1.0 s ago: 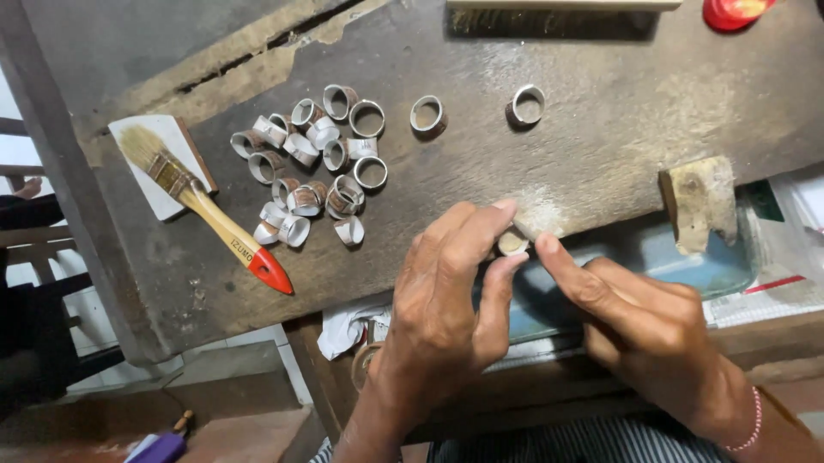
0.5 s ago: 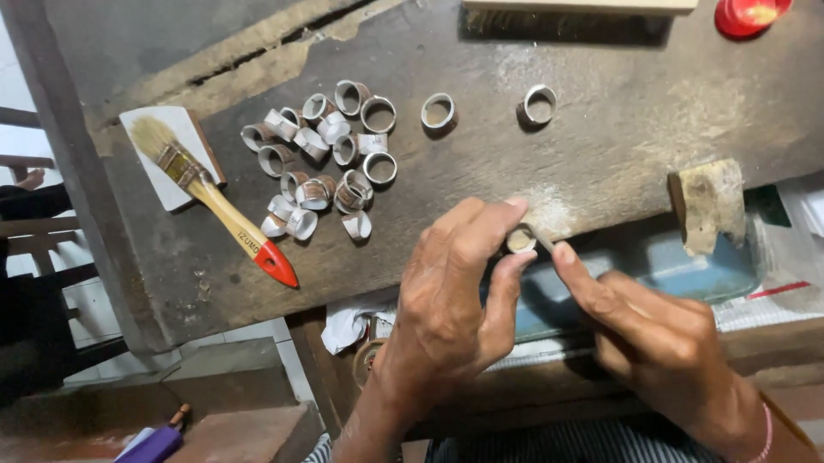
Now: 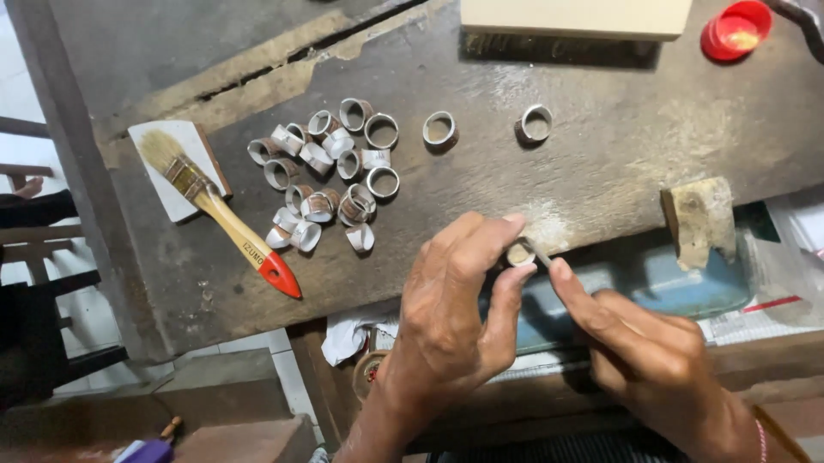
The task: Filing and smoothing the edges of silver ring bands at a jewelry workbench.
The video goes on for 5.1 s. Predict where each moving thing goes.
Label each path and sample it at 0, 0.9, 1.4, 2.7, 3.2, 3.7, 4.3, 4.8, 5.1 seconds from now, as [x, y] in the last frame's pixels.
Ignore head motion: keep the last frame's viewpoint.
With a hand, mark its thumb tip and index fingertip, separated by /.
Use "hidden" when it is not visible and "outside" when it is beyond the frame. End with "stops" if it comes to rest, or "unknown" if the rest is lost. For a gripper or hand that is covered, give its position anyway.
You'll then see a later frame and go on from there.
left hand: [518, 265]/[512, 226] [519, 261]/[494, 216] [521, 259]/[499, 212] [517, 264]/[502, 217] [519, 261]/[502, 215] [518, 260]/[501, 218] [518, 260]/[501, 226] stops
right hand: [609, 307]/[561, 275] [583, 304]/[556, 255] [600, 314]/[557, 276] [602, 307]/[561, 266] [631, 304]/[572, 273] [605, 314]/[561, 270] [621, 310]/[564, 279] [608, 299]/[563, 268] [604, 307]/[567, 272]

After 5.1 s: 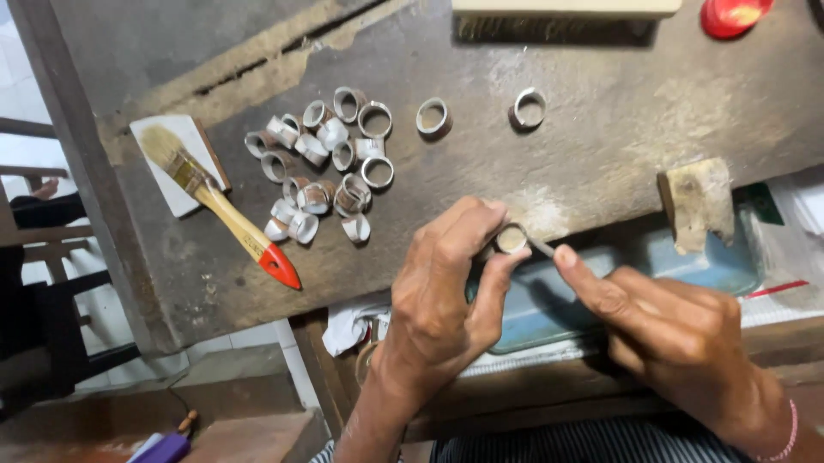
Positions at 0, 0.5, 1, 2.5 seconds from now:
small metal file: [543, 248] [566, 242] [538, 247] [543, 253]
left hand: [516, 244]/[496, 210] [531, 252]/[484, 197] [517, 238]/[486, 192] [514, 239]/[488, 195]
right hand: [601, 293]/[564, 259] [635, 281]/[593, 251] [620, 284]/[559, 259] [611, 298]/[563, 268]

